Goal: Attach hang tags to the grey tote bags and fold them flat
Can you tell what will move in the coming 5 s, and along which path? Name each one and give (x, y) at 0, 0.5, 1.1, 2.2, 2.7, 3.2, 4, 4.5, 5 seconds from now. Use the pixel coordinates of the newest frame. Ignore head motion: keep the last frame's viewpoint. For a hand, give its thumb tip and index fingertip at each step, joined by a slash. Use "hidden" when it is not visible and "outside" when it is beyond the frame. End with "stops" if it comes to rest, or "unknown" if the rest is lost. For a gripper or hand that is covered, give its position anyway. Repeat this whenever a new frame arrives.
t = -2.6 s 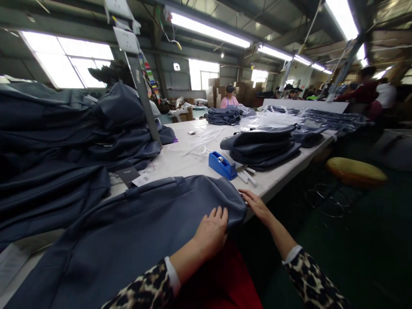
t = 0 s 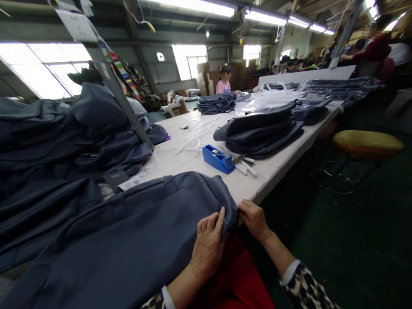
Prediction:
grey tote bag: (132, 236) (132, 235) (131, 240) (127, 234) (122, 229) (118, 234) (137, 252) (140, 257) (148, 248)
left hand: (223, 232)/(224, 210) (224, 233)/(228, 212) (224, 233)/(227, 211) (211, 221)/(211, 198) (195, 201)/(202, 188) (180, 233)/(196, 218) (163, 308)/(178, 290) (158, 307)/(176, 284) (159, 301)/(175, 272)
right hand: (237, 210)/(240, 217) (238, 204)/(239, 210) (234, 204)/(241, 212) (211, 176)/(215, 175) (219, 175)/(220, 178) (218, 180)/(214, 177) (199, 226)/(190, 225) (202, 227)/(200, 227) (206, 213)/(211, 204)

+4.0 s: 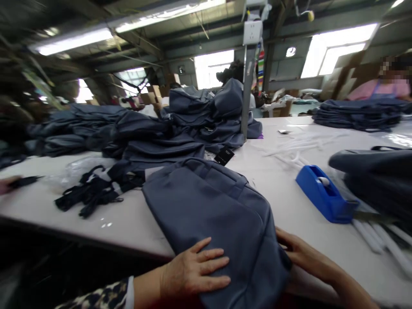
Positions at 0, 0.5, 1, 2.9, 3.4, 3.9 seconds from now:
grey tote bag: (212, 219) (212, 224) (220, 223) (221, 217) (219, 228) (218, 245)
left hand: (211, 282)/(226, 283) (208, 275)/(225, 275) (212, 273)/(230, 265) (173, 216)/(183, 209) (169, 261)/(181, 233) (158, 280)/(179, 265)
right hand: (271, 253)/(259, 239) (271, 255)/(268, 252) (285, 247)/(293, 241) unknown

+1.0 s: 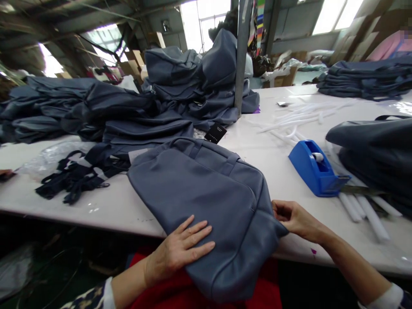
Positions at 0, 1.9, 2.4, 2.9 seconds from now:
grey tote bag: (205, 206) (205, 200) (205, 210) (201, 228)
left hand: (195, 252)/(213, 244) (158, 200)/(168, 193) (157, 240)/(166, 216) (144, 259)/(164, 246)

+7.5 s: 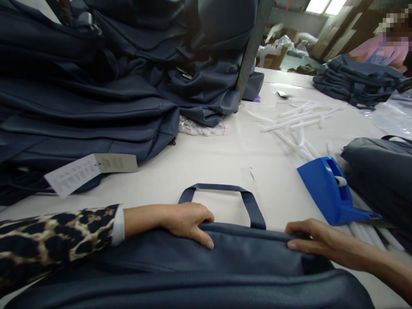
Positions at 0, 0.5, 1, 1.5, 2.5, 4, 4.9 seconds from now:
grey tote bag: (206, 275) (207, 271) (205, 267) (229, 247) (254, 246) (183, 267) (182, 255)
left hand: (214, 248)/(204, 234) (207, 239)/(201, 225) (217, 221)/(206, 221) (218, 212)/(213, 209) (310, 234)/(286, 232) (198, 250)/(189, 230) (154, 213)/(150, 204)

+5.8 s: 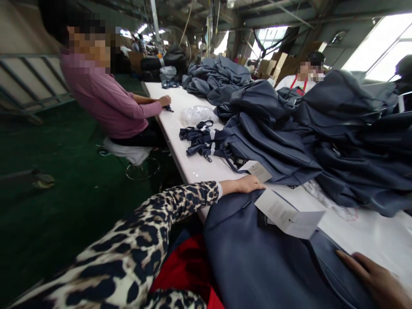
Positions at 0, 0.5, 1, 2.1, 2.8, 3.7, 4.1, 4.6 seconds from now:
grey tote bag: (283, 270) (279, 271) (286, 283) (295, 295) (296, 296) (299, 296) (295, 291) (298, 286)
bunch of black and white hang tags: (286, 216) (286, 216) (283, 218) (278, 239) (272, 238) (287, 234) (292, 233) (308, 240)
left hand: (269, 189)/(253, 192) (266, 182)/(266, 181) (284, 238)/(285, 212) (276, 237)/(274, 229) (275, 237)/(276, 231) (283, 240)/(279, 234) (288, 242)/(283, 236) (295, 236)/(284, 231)

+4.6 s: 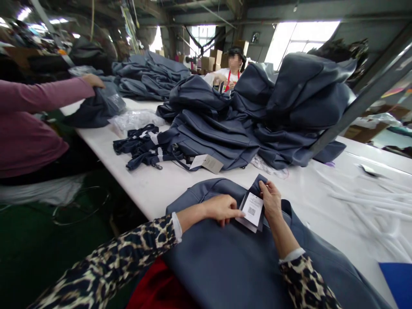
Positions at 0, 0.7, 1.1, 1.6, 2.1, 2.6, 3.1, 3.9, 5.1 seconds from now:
grey tote bag: (254, 253) (255, 253) (254, 255) (258, 263) (258, 261) (261, 265) (262, 264) (270, 266) (269, 275)
bunch of black and white hang tags: (252, 210) (249, 208) (249, 212) (245, 213) (248, 214) (250, 215) (250, 214) (235, 217) (245, 209)
left hand: (245, 210)/(237, 210) (257, 185)/(253, 188) (249, 194)/(247, 194) (249, 194)/(246, 194) (248, 194)/(245, 194) (249, 194)/(246, 194) (249, 194)/(246, 194) (250, 187)/(245, 190) (234, 209)/(243, 199)
right hand: (258, 181)/(262, 186) (261, 180)/(260, 184) (260, 180)/(259, 185) (240, 211)/(251, 207) (242, 214)/(251, 203) (258, 201)/(258, 209) (253, 211)/(259, 217) (243, 213)/(246, 202) (253, 211)/(256, 199)

